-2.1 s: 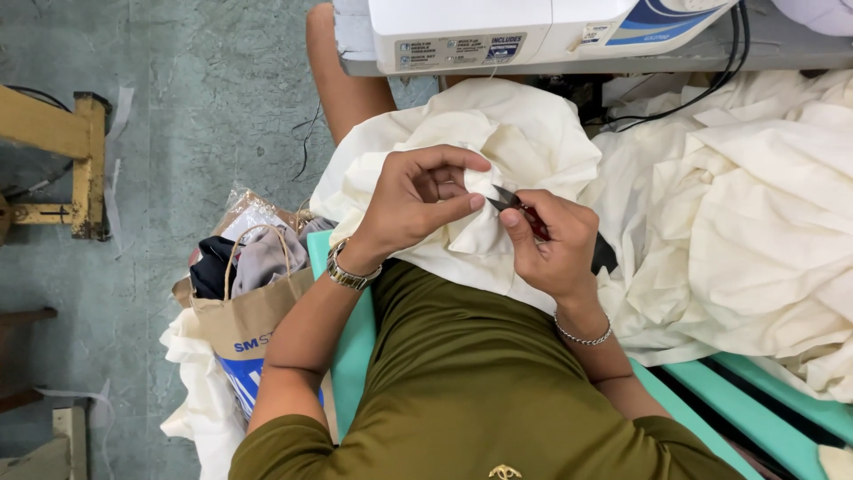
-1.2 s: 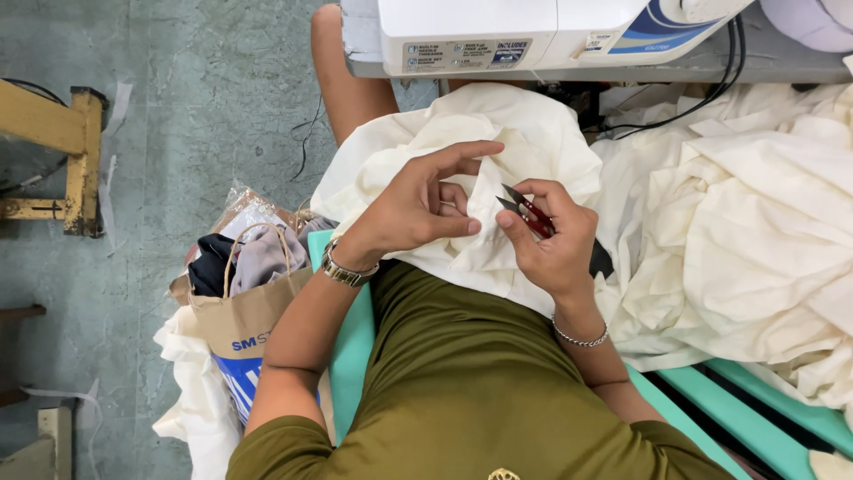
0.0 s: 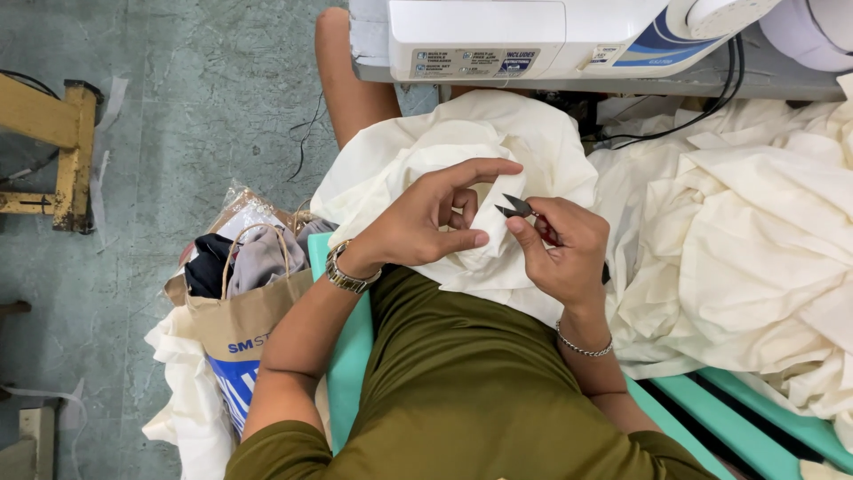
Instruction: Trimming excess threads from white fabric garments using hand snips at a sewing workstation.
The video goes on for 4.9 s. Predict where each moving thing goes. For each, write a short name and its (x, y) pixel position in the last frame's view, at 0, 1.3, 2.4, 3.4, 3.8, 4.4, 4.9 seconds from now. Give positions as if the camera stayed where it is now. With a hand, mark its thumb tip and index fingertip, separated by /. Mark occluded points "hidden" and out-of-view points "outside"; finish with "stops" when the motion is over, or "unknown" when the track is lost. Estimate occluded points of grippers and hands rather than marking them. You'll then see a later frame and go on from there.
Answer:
red thread snips: (526, 212) (536, 222) (518, 214) (528, 225) (560, 222) (533, 225) (524, 226)
left hand: (480, 235)/(509, 170) (492, 258)/(521, 166) (489, 245)/(506, 162) (496, 266)/(519, 161) (497, 268)/(520, 161) (495, 255)/(508, 142) (495, 263)/(511, 150)
right hand: (511, 213)/(519, 214) (510, 214)/(519, 221) (499, 215)/(506, 214) (491, 223)/(507, 202) (541, 208)/(537, 218) (528, 220)/(525, 220) (517, 217)/(516, 219)

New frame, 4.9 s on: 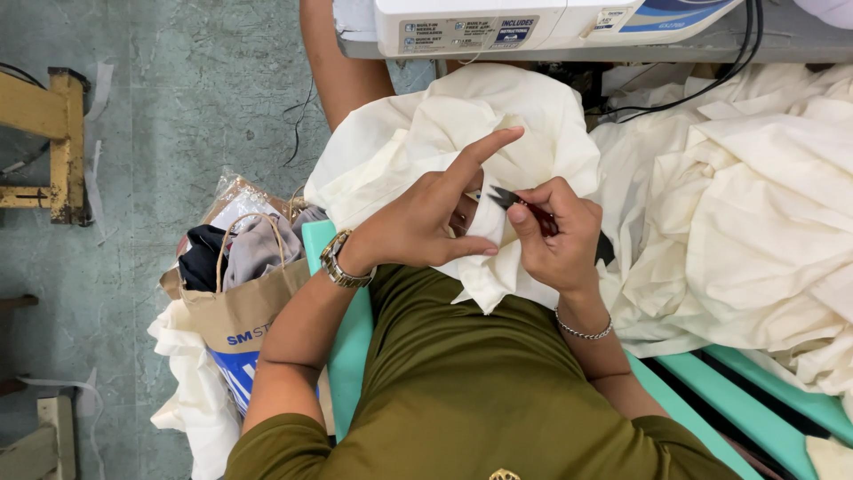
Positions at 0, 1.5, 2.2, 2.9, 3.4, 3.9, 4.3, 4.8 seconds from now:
red thread snips: (525, 208) (514, 218) (541, 175) (520, 207) (565, 264) (529, 195) (523, 195) (530, 194)
left hand: (496, 248)/(510, 127) (463, 193)/(471, 107) (470, 223)/(489, 116) (472, 194)/(486, 113) (469, 172)/(471, 117) (472, 179)/(473, 126) stops
right hand: (518, 199)/(518, 201) (507, 248)/(496, 213) (527, 168)/(525, 176) (492, 196)/(505, 206) (569, 301)/(537, 246) (505, 202)/(521, 190) (499, 204)/(513, 195) (506, 199)/(521, 192)

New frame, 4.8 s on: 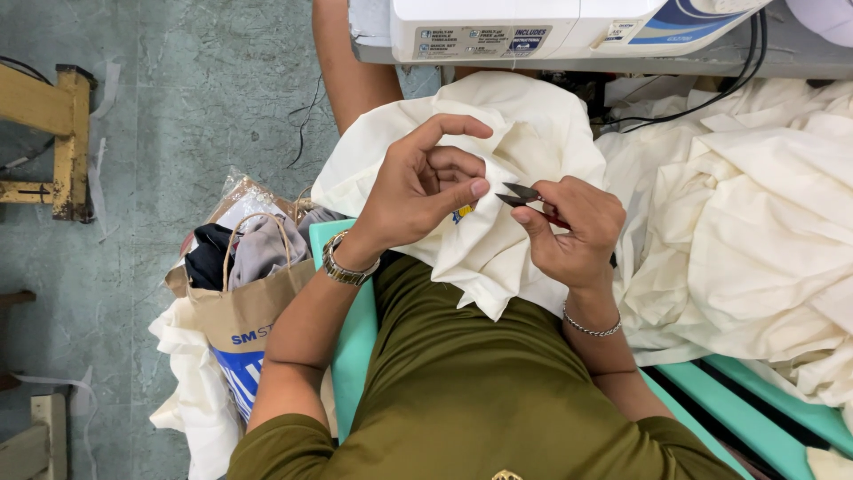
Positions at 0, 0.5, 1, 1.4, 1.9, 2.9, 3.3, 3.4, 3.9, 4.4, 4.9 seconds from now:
red thread snips: (538, 201) (532, 205) (539, 199) (535, 204) (516, 237) (535, 197) (541, 206) (552, 207) (595, 187) (514, 242) (503, 247)
left hand: (482, 186)/(486, 132) (486, 188)/(489, 132) (483, 193)/(492, 130) (485, 198)/(497, 137) (477, 181)/(485, 143) (484, 214)/(499, 139) (486, 217)/(502, 139) (486, 218)/(501, 138) (486, 226)/(512, 146) (477, 202)/(499, 136) (474, 197)/(478, 110)
right hand: (515, 206)/(529, 199) (513, 203)/(523, 204) (523, 199)/(525, 199) (519, 196)/(521, 209) (488, 224)/(499, 230) (516, 195)/(522, 196) (522, 207)/(529, 207) (522, 211)/(535, 196) (582, 165)/(573, 170) (482, 228)/(492, 232) (471, 262)/(480, 234)

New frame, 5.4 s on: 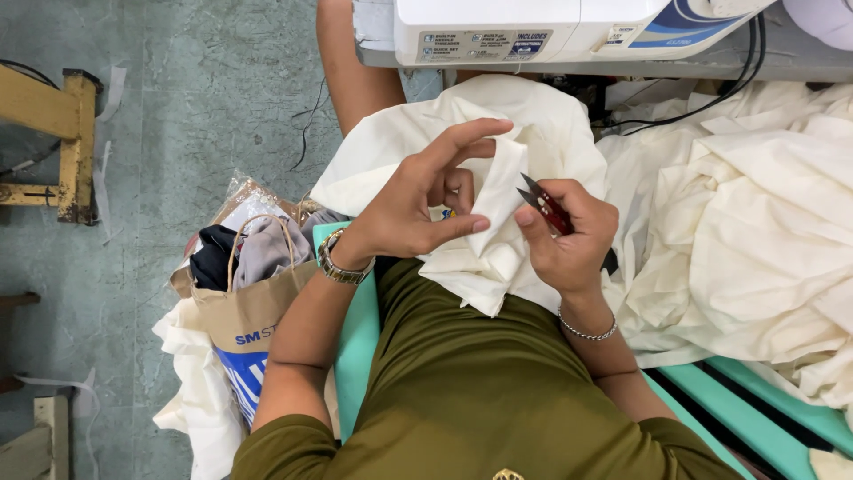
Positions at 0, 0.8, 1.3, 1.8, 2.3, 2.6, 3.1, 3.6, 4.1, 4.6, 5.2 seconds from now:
red thread snips: (545, 205) (530, 232) (526, 236) (540, 204) (714, 67) (602, 64) (487, 227) (498, 209) (497, 205) (498, 196) (499, 183)
white garment with embroidered logo: (482, 184) (487, 181) (493, 184) (501, 189) (510, 184) (498, 201) (512, 172) (502, 175) stops
left hand: (485, 219)/(499, 127) (496, 221)/(483, 106) (466, 168)/(490, 142) (439, 168)/(459, 188) (524, 307)/(494, 296) (448, 170)/(450, 185) (466, 151)/(460, 152) (471, 159)/(468, 160) (470, 160)/(469, 163) (473, 162)/(475, 160) (485, 161)/(484, 155)
right hand: (519, 208)/(529, 203) (508, 221)/(514, 230) (508, 227)/(522, 249) (513, 214)/(532, 197) (670, 77)/(680, 79) (593, 95)/(576, 106) (501, 199)/(455, 216) (509, 189)/(461, 198) (508, 189)/(461, 197) (505, 180)/(468, 193) (507, 175)/(481, 201)

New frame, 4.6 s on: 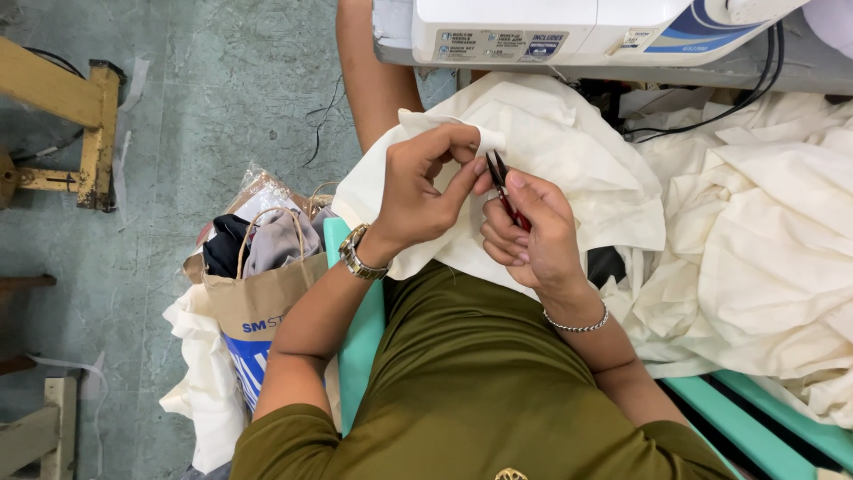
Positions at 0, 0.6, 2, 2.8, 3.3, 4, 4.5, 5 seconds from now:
red thread snips: (507, 193) (508, 181) (507, 193) (509, 185) (512, 188) (516, 188) (534, 188) (488, 216)
left hand: (483, 159)/(485, 157) (496, 158)/(494, 153) (488, 158)/(489, 146) (490, 160)/(492, 145) (491, 161)/(492, 147) (492, 160)/(496, 145) (492, 165)/(494, 181) (439, 122)/(435, 129)
right hand: (514, 178)/(477, 190) (517, 173)/(489, 198) (517, 172)/(490, 201) (517, 168)/(496, 197) (521, 169)/(495, 197) (525, 169)/(502, 198) (506, 181)/(507, 185) (466, 214)/(475, 224)

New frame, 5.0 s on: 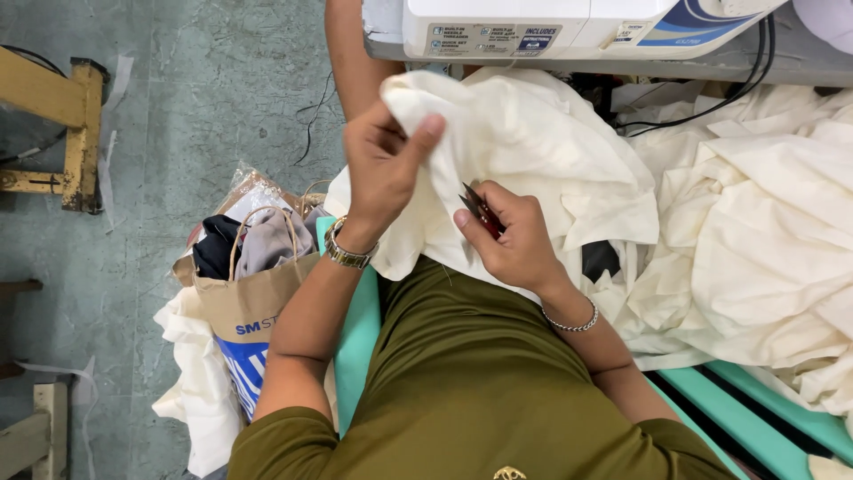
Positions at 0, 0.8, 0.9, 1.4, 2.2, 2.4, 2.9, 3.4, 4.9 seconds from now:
red thread snips: (482, 212) (576, 184) (618, 177) (582, 182) (567, 187) (550, 194) (570, 183) (548, 196) (564, 148)
white garment with embroidered logo: (493, 167) (497, 180) (497, 180) (506, 182) (502, 177) (502, 178) (504, 179) (414, 144) (458, 173)
left hand: (431, 117)/(427, 124) (482, 166)/(490, 160) (477, 156)/(485, 150) (514, 147)/(520, 164) (509, 141)/(519, 158) (510, 147)/(522, 161) (516, 151)/(524, 157) (139, 93)/(74, 48) (427, 107)/(425, 101)
right hand: (460, 211)/(470, 221) (538, 160)/(541, 156) (580, 151)/(581, 146) (540, 154)/(542, 158) (546, 180)/(554, 170) (530, 189)/(542, 179) (580, 187)/(554, 178) (572, 189)/(529, 193) (580, 134)/(517, 121)

